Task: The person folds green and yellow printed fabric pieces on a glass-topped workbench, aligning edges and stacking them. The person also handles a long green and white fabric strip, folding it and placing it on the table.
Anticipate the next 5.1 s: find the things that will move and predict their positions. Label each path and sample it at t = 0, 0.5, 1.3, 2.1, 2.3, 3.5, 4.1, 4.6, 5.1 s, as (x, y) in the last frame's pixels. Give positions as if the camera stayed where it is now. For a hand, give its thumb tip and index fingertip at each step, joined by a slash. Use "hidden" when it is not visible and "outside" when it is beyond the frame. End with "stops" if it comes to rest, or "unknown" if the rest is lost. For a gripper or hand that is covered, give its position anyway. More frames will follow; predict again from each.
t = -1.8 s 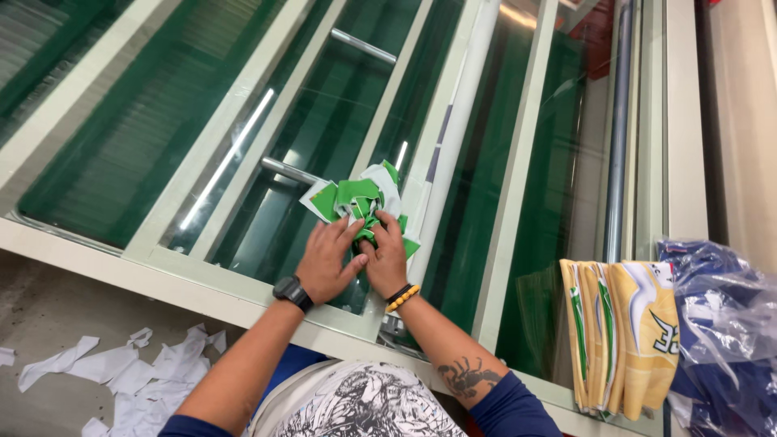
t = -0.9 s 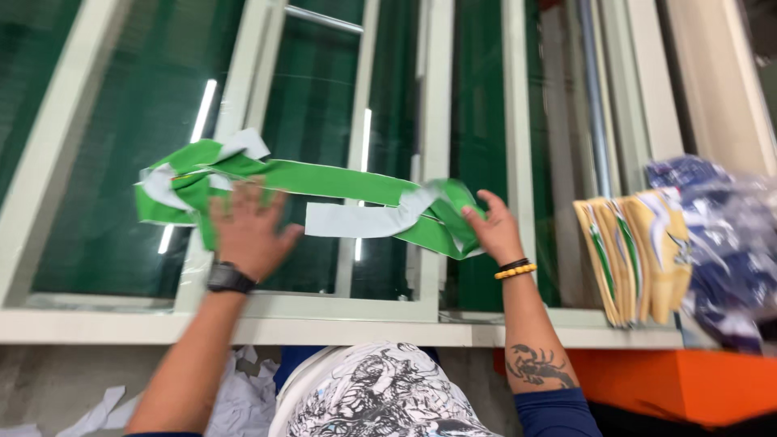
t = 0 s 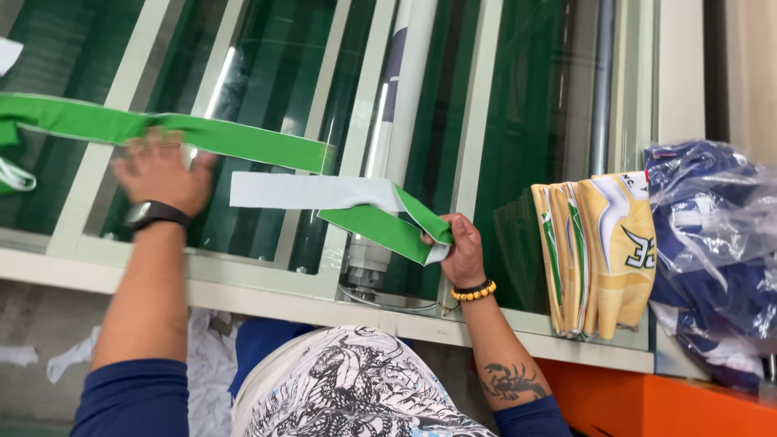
green and white fabric strip: (395, 216) (398, 224) (410, 202) (494, 185) (360, 108) (349, 276) (439, 178) (323, 53) (320, 104)
green and white fabric strip: (164, 127) (124, 133) stops
left hand: (204, 158)/(170, 134) (260, 193)/(246, 169) (404, 187)/(406, 124) outside (303, 1)/outside (362, 300)/(367, 282) (379, 147)/(376, 148) (287, 7)/outside (327, 160)/(325, 131)
right hand: (456, 223)/(441, 227) (461, 239)/(476, 229) (447, 151)/(438, 142) (587, 333)/(622, 322) (410, 245)/(425, 237) (601, 436)/(633, 415) unknown

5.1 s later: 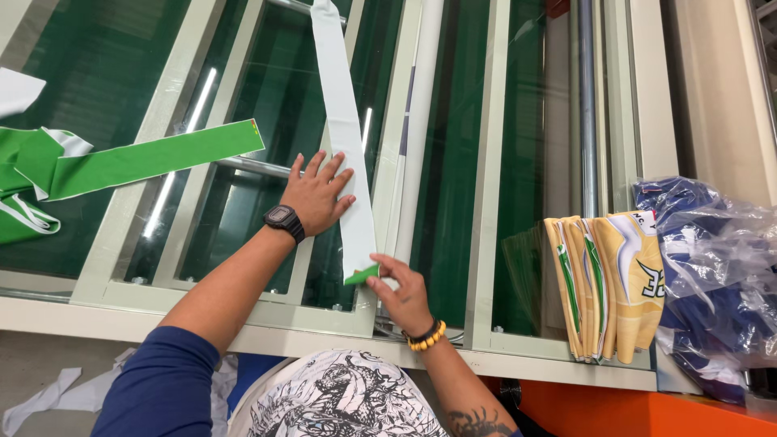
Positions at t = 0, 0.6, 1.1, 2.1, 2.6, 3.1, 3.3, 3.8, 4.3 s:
green and white fabric strip: (346, 143) (340, 184) (334, 165) (358, 120) (364, 155) (367, 273) (374, 215) (367, 199) (369, 180)
left hand: (349, 196)/(348, 168) (329, 86)/(317, 89) (343, 22)/(334, 19) (367, 2)/outside (365, 217)/(372, 192) (376, 325)/(381, 294) (378, 310)/(377, 294) (382, 303)/(367, 281) (385, 279)/(376, 279)
right hand: (373, 281)/(374, 258) (385, 305)/(383, 284) (393, 297)/(392, 282) (406, 303)/(413, 282) (425, 331)/(439, 299) (449, 212)/(478, 164) (394, 140)/(402, 101) (373, 108)/(376, 81) (369, 91)/(373, 63)

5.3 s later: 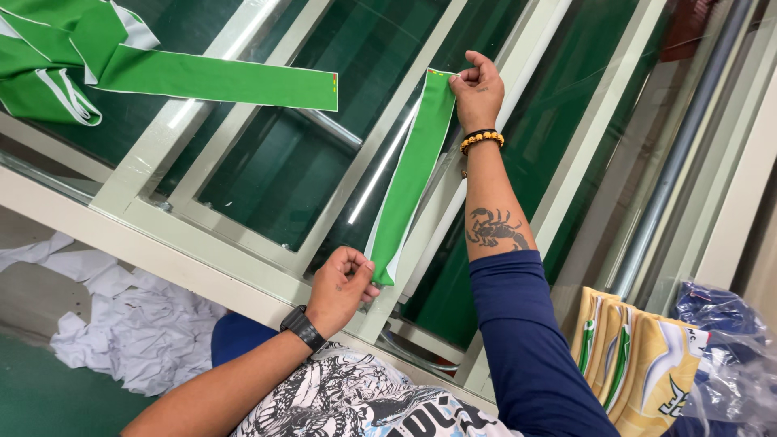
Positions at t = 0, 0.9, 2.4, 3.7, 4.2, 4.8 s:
green and white fabric strip: (413, 174) (404, 178) (400, 183) (378, 214) (401, 175) (404, 162)
left hand: (371, 264)/(368, 266) (364, 273)/(360, 251) (350, 285)/(358, 272) (341, 297)/(363, 277) (397, 130)/(392, 155) (404, 114)/(395, 117)
right hand: (453, 77)/(468, 53) (455, 95)/(471, 78) (367, 300)/(379, 268) (367, 328)/(368, 317) (417, 155)/(418, 150) (427, 114)/(431, 114)

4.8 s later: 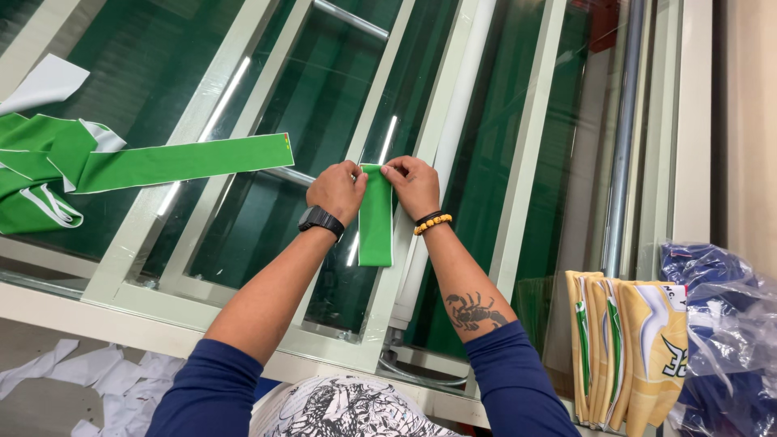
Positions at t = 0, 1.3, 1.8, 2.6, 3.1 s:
green and white fabric strip: (376, 216) (362, 233) stops
green and white fabric strip: (176, 161) (176, 161) (172, 169) (173, 240) (219, 232)
left hand: (364, 176)/(356, 179) (256, 236)/(253, 230) (245, 185)/(236, 177) (226, 297)/(219, 293) (182, 235)/(176, 234)
right hand: (385, 170)/(389, 168) (379, 230)/(386, 202) (387, 336)/(398, 311) (303, 390)/(299, 357) (288, 351)/(282, 339)

